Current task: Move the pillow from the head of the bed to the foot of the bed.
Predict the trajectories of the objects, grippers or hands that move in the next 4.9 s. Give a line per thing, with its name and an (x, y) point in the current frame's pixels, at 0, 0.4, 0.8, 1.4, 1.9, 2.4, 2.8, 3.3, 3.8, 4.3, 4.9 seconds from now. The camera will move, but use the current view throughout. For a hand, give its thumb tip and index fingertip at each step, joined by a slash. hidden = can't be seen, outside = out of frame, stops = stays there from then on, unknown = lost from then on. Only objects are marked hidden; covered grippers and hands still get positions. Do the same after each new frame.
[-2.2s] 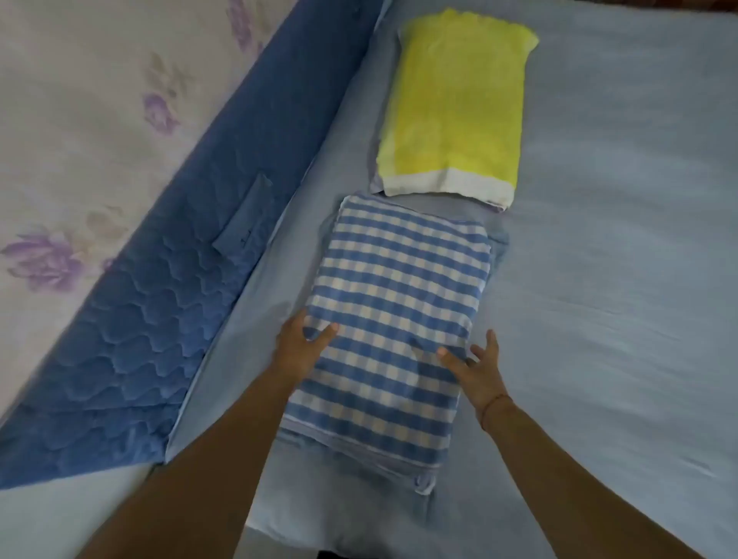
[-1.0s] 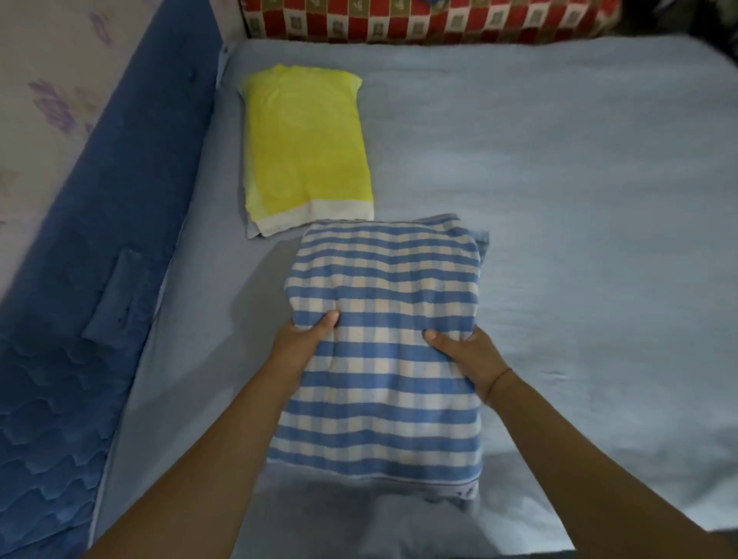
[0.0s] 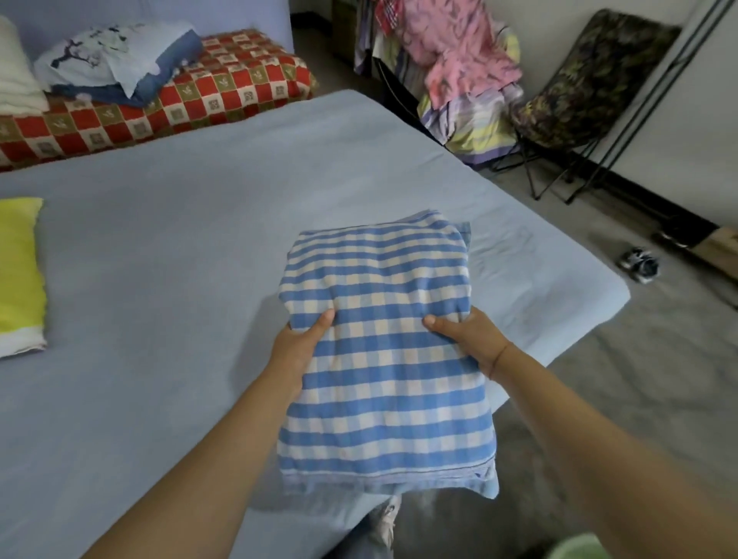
blue and white checked pillow: (383, 343) (464, 273) (496, 228) (526, 215) (500, 227) (510, 231) (515, 227) (515, 227) (515, 227) hidden hidden
left hand: (337, 305)/(326, 310) (430, 235)/(412, 244) (464, 199)/(448, 211) (490, 202)/(474, 217) (496, 234)/(473, 247) (516, 250)/(486, 272) (473, 244)/(445, 255) (366, 272)/(333, 286) (225, 346)/(188, 369) (13, 424)/outside outside
right hand: (422, 315)/(426, 303) (499, 251)/(499, 247) (526, 203)/(524, 201) (541, 192)/(534, 191) (537, 231)/(533, 232) (553, 240)/(550, 242) (531, 221)/(536, 214) (422, 239)/(424, 218) (299, 277)/(303, 246) (127, 316)/(151, 277) outside/(10, 310)

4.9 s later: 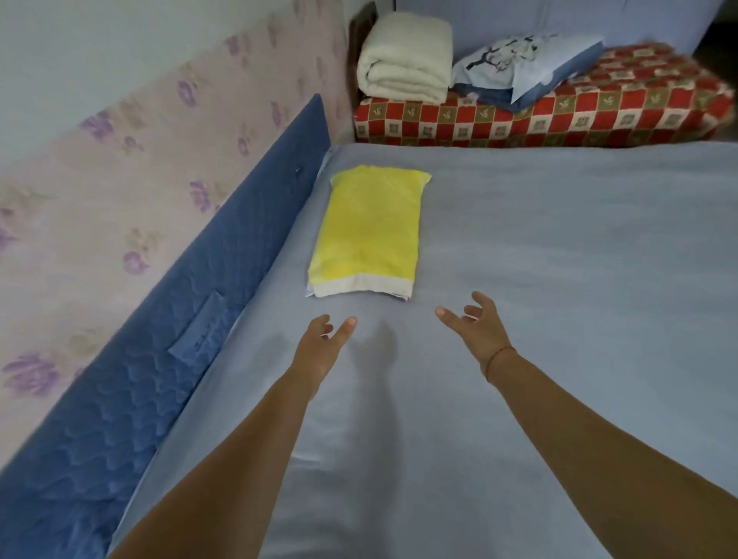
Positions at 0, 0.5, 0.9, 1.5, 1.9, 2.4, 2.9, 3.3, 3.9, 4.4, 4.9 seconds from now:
yellow pillow with white trim: (369, 228) (369, 228) (369, 228) (369, 228) (371, 240) (374, 315) (384, 418) (379, 470) (384, 462) (388, 457) (398, 482)
left hand: (351, 315)/(328, 312) (333, 272)/(315, 276) (334, 247)/(318, 255) (334, 257)/(323, 268) (337, 272)/(327, 284) (333, 365)/(320, 379) (340, 513)/(323, 515) outside (323, 438)/(298, 444) (348, 410)/(338, 422) (357, 423)/(352, 431)
right hand: (438, 309)/(470, 292) (402, 267)/(430, 257) (389, 244)/(418, 239) (388, 261)/(408, 266) (399, 268)/(419, 272) (413, 364)/(436, 363) (440, 511)/(464, 501) outside (431, 466)/(474, 458) (417, 410)/(440, 417) (437, 437)/(450, 434)

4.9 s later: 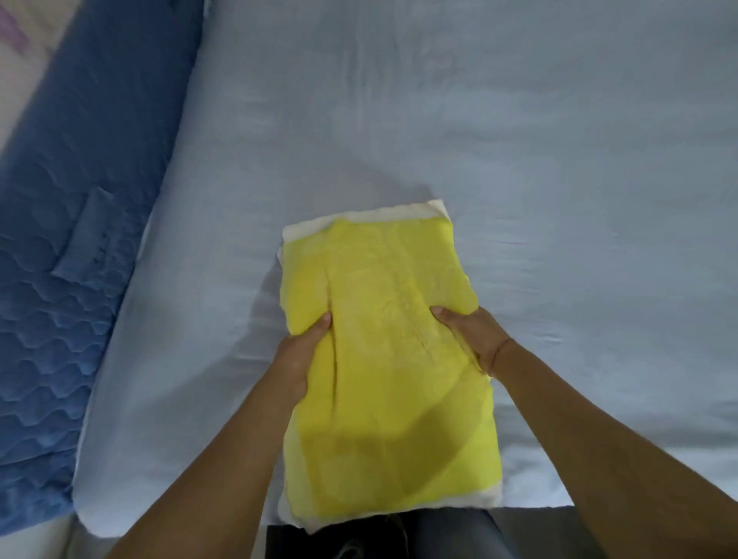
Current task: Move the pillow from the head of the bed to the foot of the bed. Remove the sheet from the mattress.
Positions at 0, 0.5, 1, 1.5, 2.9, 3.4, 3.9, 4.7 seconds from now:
yellow pillow with white trim: (390, 360) (568, 431) outside outside outside outside outside outside
left hand: (337, 309)/(329, 321) (510, 348)/(487, 347) outside outside outside outside outside outside
right hand: (430, 307)/(437, 302) (679, 411)/(661, 381) outside outside outside outside outside outside

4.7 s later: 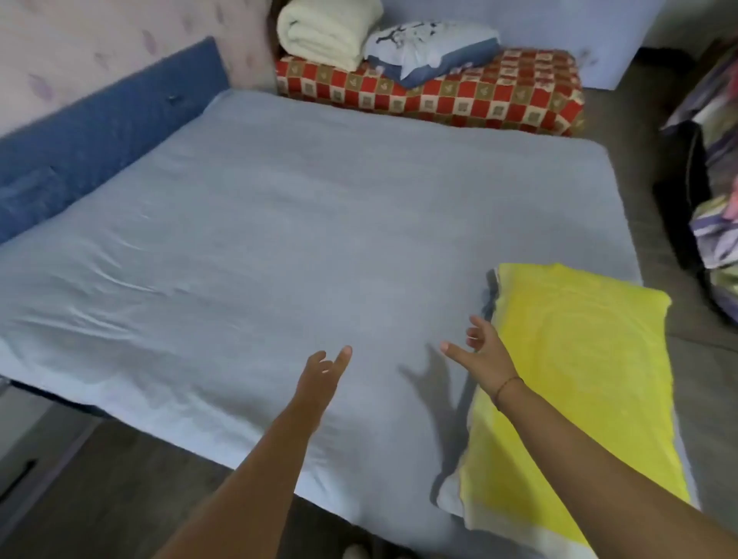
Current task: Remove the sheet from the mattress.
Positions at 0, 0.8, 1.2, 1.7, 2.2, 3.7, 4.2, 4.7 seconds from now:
light blue bed sheet: (334, 248) (334, 248) (334, 248) (334, 248) (334, 248) outside (19, 268) (13, 275)
left hand: (348, 349)/(326, 353) outside outside outside outside outside outside outside
right hand: (440, 344)/(465, 320) (59, 375)/(101, 333) outside/(5, 313) outside outside outside outside outside

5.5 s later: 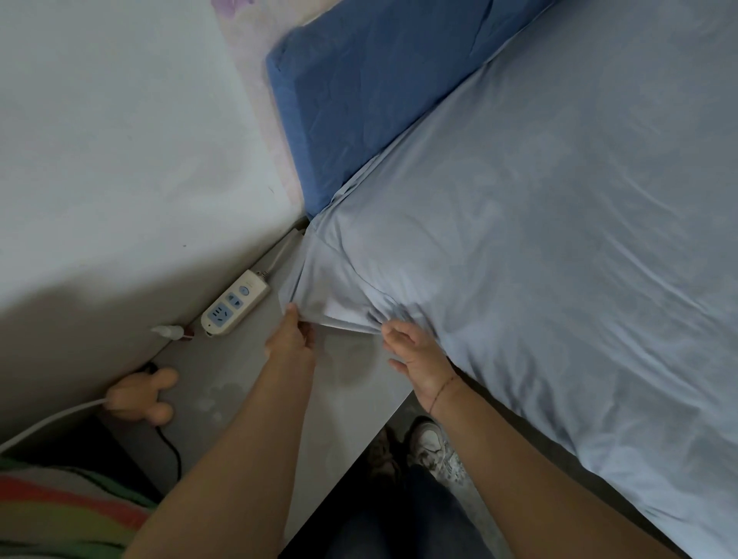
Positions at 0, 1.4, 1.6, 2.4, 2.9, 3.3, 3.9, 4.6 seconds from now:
light blue bed sheet: (565, 242) (602, 266) (602, 269) outside outside outside outside outside
left hand: (301, 301)/(304, 311) (379, 339)/(388, 342) (352, 358)/(364, 351) (521, 445)/(517, 432) (491, 439)/(468, 433) outside outside outside
right hand: (380, 322)/(381, 320) (421, 367)/(405, 377) (436, 361)/(419, 362) (600, 476)/(574, 453) outside outside outside outside

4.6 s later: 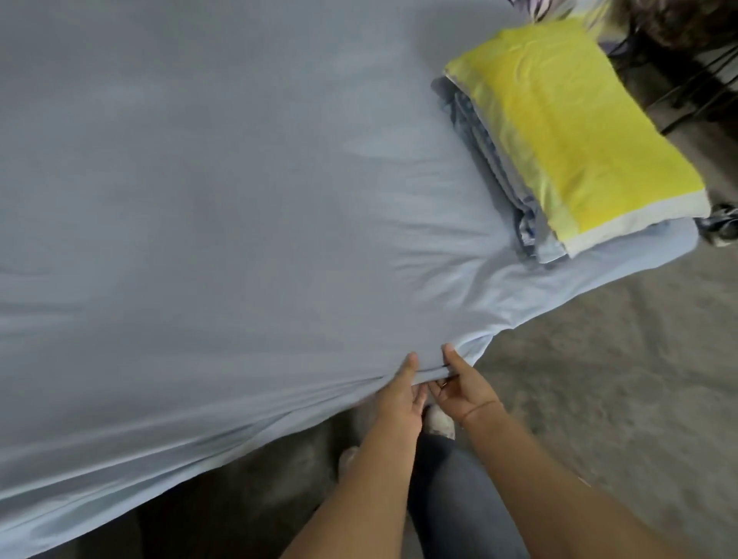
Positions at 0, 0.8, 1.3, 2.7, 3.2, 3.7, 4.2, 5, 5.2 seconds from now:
light blue bed sheet: (231, 196) (309, 165) (378, 138) (584, 132) (650, 113) (713, 70) (686, 45) outside (673, 2)
left hand: (424, 355)/(409, 357) (440, 319)/(444, 325) (523, 287)/(510, 287) (660, 274)/(642, 284) outside/(728, 235) outside/(737, 248) outside outside/(727, 199) outside
right hand: (439, 347)/(429, 347) (544, 280)/(541, 280) (642, 249)/(589, 258) outside outside outside outside (705, 132)/(707, 149) (678, 102)/(678, 116)

